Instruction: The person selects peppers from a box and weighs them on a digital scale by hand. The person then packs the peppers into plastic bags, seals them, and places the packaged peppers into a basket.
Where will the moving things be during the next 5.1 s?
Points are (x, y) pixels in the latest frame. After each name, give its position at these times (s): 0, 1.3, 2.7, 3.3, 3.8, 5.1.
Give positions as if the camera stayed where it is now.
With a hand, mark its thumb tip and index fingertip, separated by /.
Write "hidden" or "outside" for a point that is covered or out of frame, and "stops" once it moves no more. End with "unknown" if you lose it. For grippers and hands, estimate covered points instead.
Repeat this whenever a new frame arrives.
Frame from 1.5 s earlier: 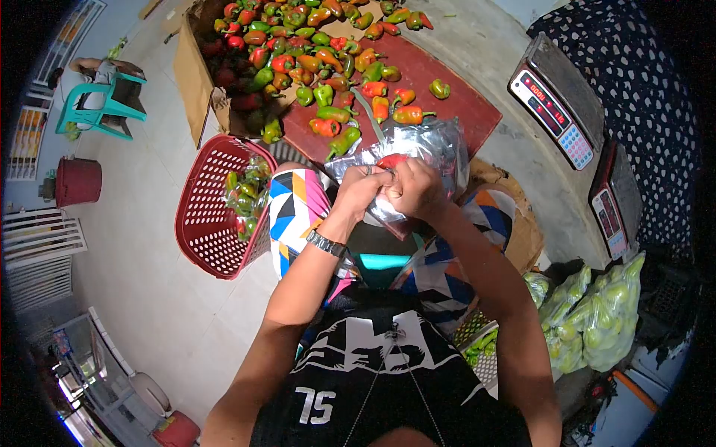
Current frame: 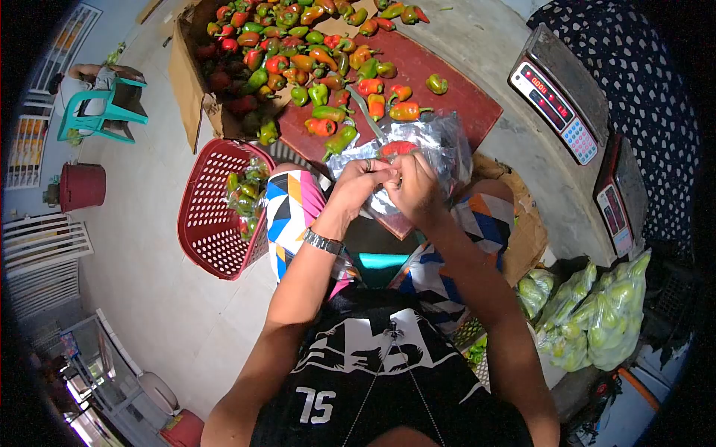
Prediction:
clear bag filled with peppers: (395, 159) (399, 163) (372, 204) (226, 205) (233, 231) (232, 238)
empty clear plastic bag: hidden hidden hidden hidden (416, 168) (374, 172)
left hand: (392, 172)/(394, 172) (394, 162)/(396, 163) (373, 180)/(374, 180) (203, 208)/(211, 196) (216, 241)/(221, 234) (336, 176)/(344, 176)
right hand: (393, 174)/(398, 164) (400, 172)/(402, 165) (409, 138)/(410, 138) (411, 170)/(417, 171) (416, 168)/(425, 170) (432, 148)/(422, 145)

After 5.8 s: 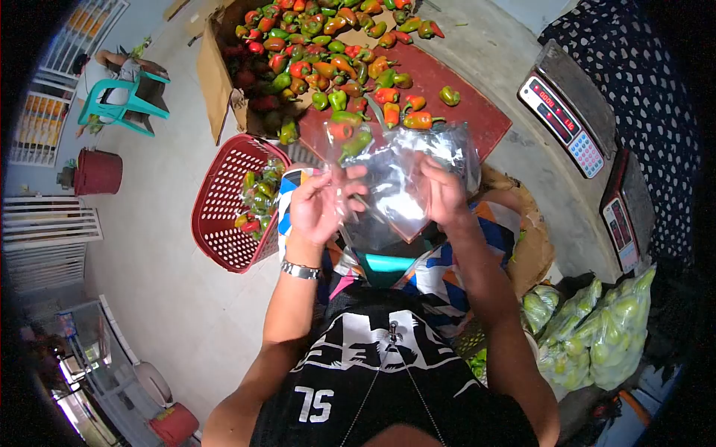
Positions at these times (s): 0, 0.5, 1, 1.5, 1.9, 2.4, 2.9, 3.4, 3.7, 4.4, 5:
empty clear plastic bag: (375, 184) (350, 210) (407, 201) (387, 202) (403, 209) (399, 213) (384, 239) (373, 235) (369, 230) (368, 210) (350, 183)
left hand: (320, 174)/(334, 176) (320, 202)/(314, 174) (397, 180)/(394, 149) (345, 200)/(334, 160) (403, 195)/(408, 183) (390, 200)/(383, 196) (386, 227)/(378, 223) (365, 224)/(354, 218) (328, 222)/(333, 220) (337, 211)/(345, 206) (318, 188)/(330, 145)
right hand: (423, 161)/(406, 151) (464, 159)/(475, 127) (456, 182)/(467, 147) (416, 186)/(415, 187) (423, 199)/(428, 191) (417, 194)/(426, 176) (386, 211)/(384, 212) (378, 214)/(392, 207) (382, 217)/(394, 205) (385, 208)/(375, 196) (371, 189)/(349, 159)

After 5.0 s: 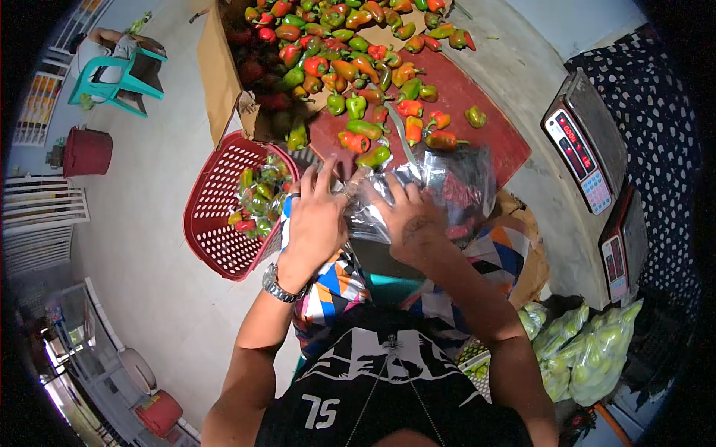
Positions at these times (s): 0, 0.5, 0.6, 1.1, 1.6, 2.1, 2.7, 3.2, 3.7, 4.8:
empty clear plastic bag: (367, 207) (372, 201) (368, 200) (361, 196) (368, 200) (368, 200) (373, 204) (385, 201) stops
handful of red, orange and green peppers: (375, 94) (377, 86) (375, 88) (398, 65) (419, 65) (389, 66) (530, 82) (602, 125) (604, 137) (604, 133)
left hand: (336, 216)/(354, 170) (340, 214)/(349, 160) (334, 213)/(342, 161) (331, 210)/(337, 161) (334, 211)/(345, 162) (333, 209)/(346, 161) (338, 213)/(353, 168) (348, 211)/(363, 168) (351, 209)/(366, 164) (342, 209)/(354, 168)
right hand: (394, 221)/(373, 187) (369, 98)/(371, 87) (367, 94)/(376, 83) (386, 64)/(396, 65) (426, 50)/(409, 45) (370, 80)/(378, 66) (522, 77)/(525, 82) (596, 122)/(610, 131) (612, 138)/(609, 140) (611, 128)/(619, 140)

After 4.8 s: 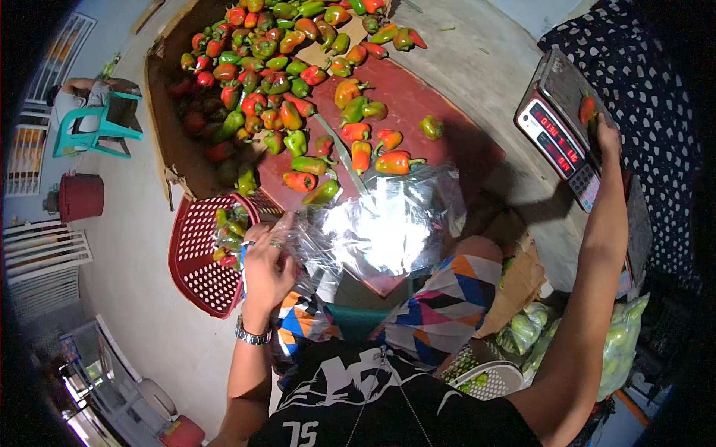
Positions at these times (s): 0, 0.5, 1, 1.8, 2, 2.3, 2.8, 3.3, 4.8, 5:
empty clear plastic bag: (321, 248) (324, 256) (306, 257) (320, 254) (323, 254) (323, 255) (333, 245) (318, 245) (324, 255) (325, 263)
large green pepper: (354, 110) (354, 110) (348, 100) (447, 125) (460, 129) (549, 137) (615, 152) (605, 150) stops
left hand: (284, 261)/(288, 219) (288, 264)/(296, 221) (275, 263)/(278, 220) (283, 262)/(289, 219) (286, 260)/(295, 217) (288, 260)/(297, 216) (295, 257)/(304, 213) (287, 258)/(291, 214) (289, 263)/(295, 221) (286, 265)/(293, 224)
right hand: (599, 109)/(610, 121) (382, 108)/(366, 96) (359, 84)/(333, 84) (460, 98)/(433, 105) (469, 98)/(448, 101) (546, 116)/(531, 112) (609, 133)/(614, 142) (617, 134)/(622, 129) (345, 331)/(338, 310) outside

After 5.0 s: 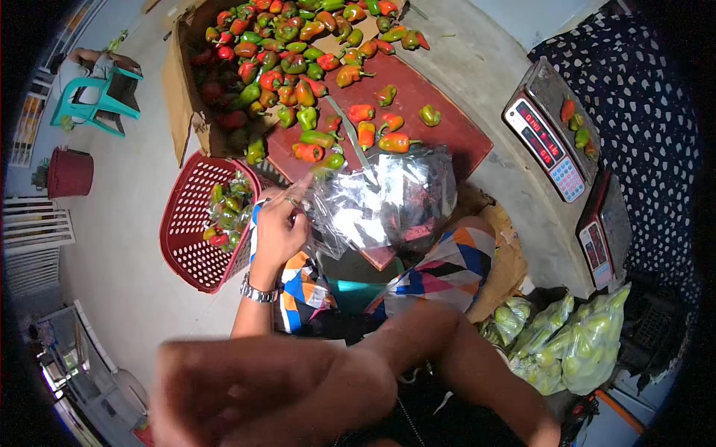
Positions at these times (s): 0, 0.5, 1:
empty clear plastic bag: (336, 218) (327, 216) (316, 216)
left hand: (297, 218)/(309, 178) (290, 220)/(303, 177) (282, 216)/(292, 176)

